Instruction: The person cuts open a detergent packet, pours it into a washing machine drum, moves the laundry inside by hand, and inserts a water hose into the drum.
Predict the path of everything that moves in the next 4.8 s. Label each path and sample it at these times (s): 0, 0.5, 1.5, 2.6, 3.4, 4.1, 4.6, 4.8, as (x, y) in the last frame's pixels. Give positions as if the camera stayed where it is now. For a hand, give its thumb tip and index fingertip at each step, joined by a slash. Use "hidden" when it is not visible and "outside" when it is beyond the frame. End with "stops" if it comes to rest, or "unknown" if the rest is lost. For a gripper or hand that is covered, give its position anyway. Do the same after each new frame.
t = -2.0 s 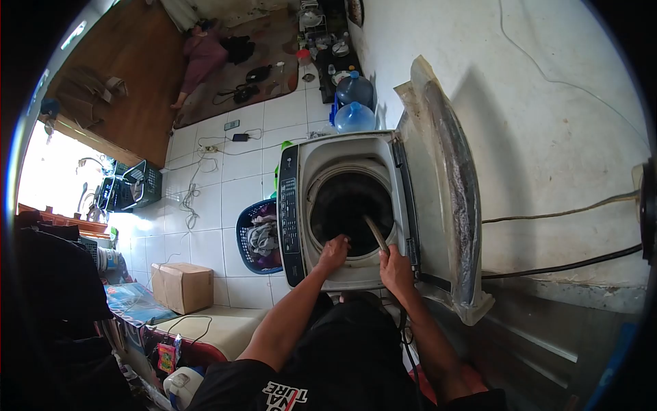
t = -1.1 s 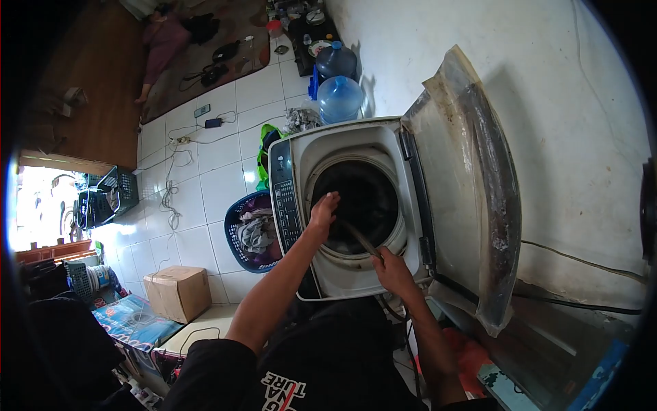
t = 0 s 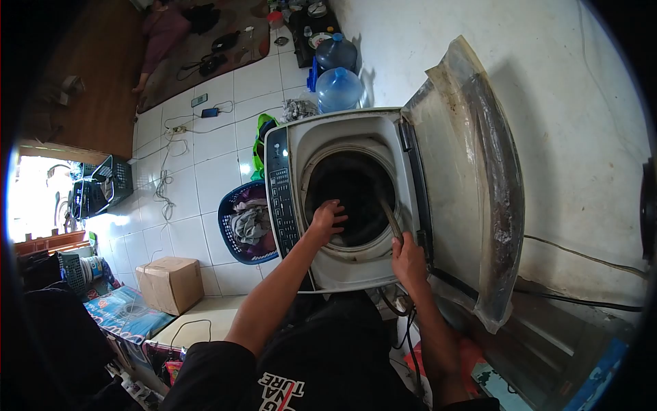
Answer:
grey-brown water hose: (392, 221) (375, 233) (380, 211) (369, 211) (381, 218) (392, 221) (379, 239) (380, 236)
right hand: (395, 237)/(401, 237) (380, 246)/(387, 246) (384, 228)/(392, 225) (372, 226)/(379, 224) (384, 233)/(392, 232) (394, 235)/(402, 236) (385, 251)/(393, 249) (385, 249)/(393, 248)

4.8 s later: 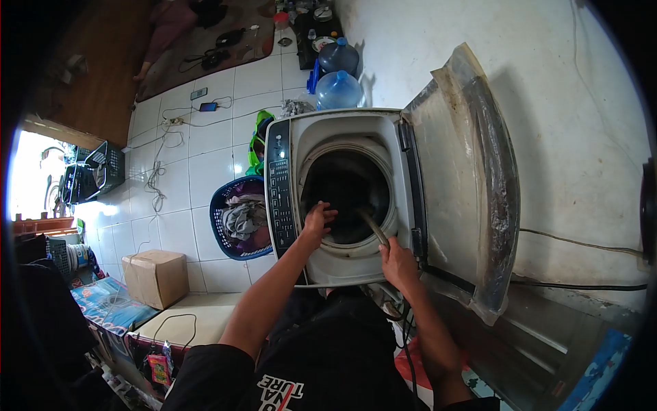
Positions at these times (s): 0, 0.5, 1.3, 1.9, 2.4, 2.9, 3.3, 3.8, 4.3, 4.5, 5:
grey-brown water hose: (377, 230) (374, 233) (368, 229) (366, 219) (331, 238) (320, 223) (321, 227) (320, 229) (320, 220) stops
right hand: (381, 243)/(389, 243) (380, 245)/(386, 244) (372, 239)/(380, 240) (370, 232)/(377, 234) (345, 204)/(346, 213) (329, 194)/(335, 181) (335, 210)/(337, 209) (344, 203)/(347, 201) (336, 177)/(340, 175) (335, 174)/(340, 167) (336, 196)/(338, 194)

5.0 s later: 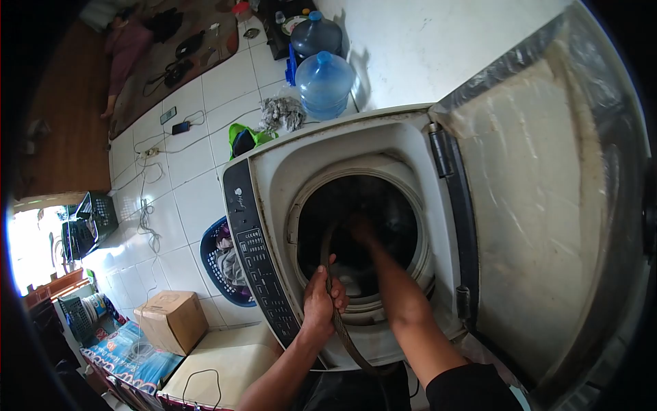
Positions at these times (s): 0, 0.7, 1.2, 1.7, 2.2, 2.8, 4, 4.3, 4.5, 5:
dark wet laundry: (355, 228) (355, 225) (355, 218) (355, 230) (353, 223) (352, 226) (352, 237) (363, 239) (370, 242) (358, 233)
right hand: (345, 220)/(347, 215) (351, 211)/(356, 201) (355, 199)/(355, 197) (356, 219)/(369, 207) (352, 201)/(358, 197) (347, 206)/(344, 212) (348, 235)/(354, 231) (364, 239)/(371, 234) (381, 241)/(389, 231) (340, 241)/(346, 234)

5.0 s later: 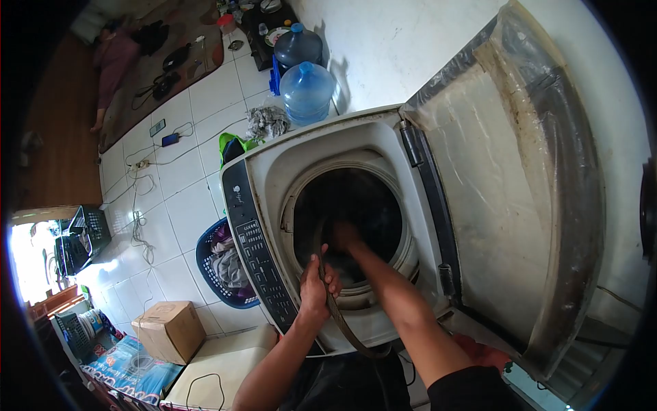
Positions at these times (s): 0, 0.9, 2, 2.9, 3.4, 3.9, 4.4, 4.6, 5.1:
dark wet laundry: (345, 228) (344, 226) (347, 222) (348, 227) (347, 219) (342, 221) (340, 224) (333, 218) (338, 227)
right hand: (329, 236)/(334, 229) (340, 225)/(347, 221) (335, 230)/(346, 223) (345, 226)/(361, 225) (339, 210)/(351, 207) (329, 221)/(329, 205) (322, 222)/(323, 223) (313, 203)/(304, 209) (315, 238)/(317, 234)

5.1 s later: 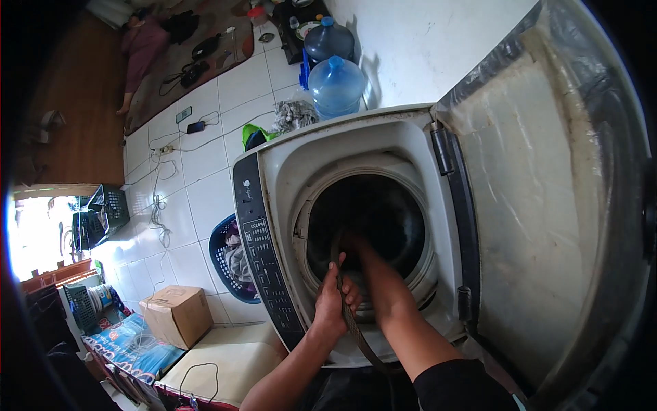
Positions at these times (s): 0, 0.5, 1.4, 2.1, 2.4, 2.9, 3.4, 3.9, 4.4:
grey-brown water hose: (342, 298) (389, 313) (402, 290) (390, 300) (395, 297) (389, 288) (391, 286) (348, 318) (336, 321)
left hand: (332, 259)/(344, 254) (384, 287)/(395, 273) (369, 228)/(379, 230) (348, 201)/(350, 200) (366, 212)/(363, 207) (366, 215)/(366, 211) (367, 209)/(374, 218) (344, 275)/(365, 275) (334, 286)/(352, 282)
right hand: (333, 241)/(336, 236) (371, 199)/(362, 203) (414, 300)/(402, 311) (438, 367)/(432, 378) (444, 363)/(434, 376) (426, 356)/(419, 365) (410, 343)/(399, 348) (405, 228)/(381, 225) (378, 209)/(370, 207)

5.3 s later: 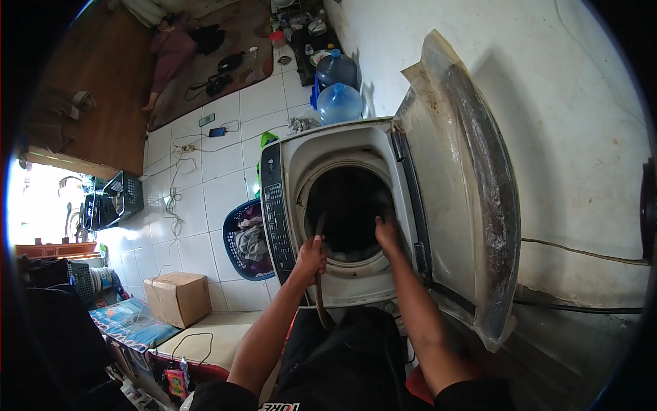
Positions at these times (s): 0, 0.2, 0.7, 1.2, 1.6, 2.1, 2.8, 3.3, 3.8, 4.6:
grey-brown water hose: (317, 262) (318, 263) (318, 263) (318, 262) (318, 262) (319, 261) (318, 260) (318, 260) (324, 259) (370, 214)
left hand: (318, 233)/(324, 235) (318, 234)/(325, 236) (319, 234)/(325, 236) (318, 233)/(327, 235) (319, 233)/(327, 236) (320, 233)/(327, 236) (320, 233)/(327, 236) (320, 232)/(327, 235) (322, 227)/(330, 228) (331, 196)/(334, 199)
right hand: (378, 213)/(387, 210) (379, 214)/(384, 213) (382, 211)/(382, 211) (375, 215)/(370, 216) (355, 234)/(359, 221) (357, 228)/(362, 221) (362, 201)/(369, 206) (348, 220)/(351, 206) (347, 247)/(346, 248) (385, 228)/(379, 239)

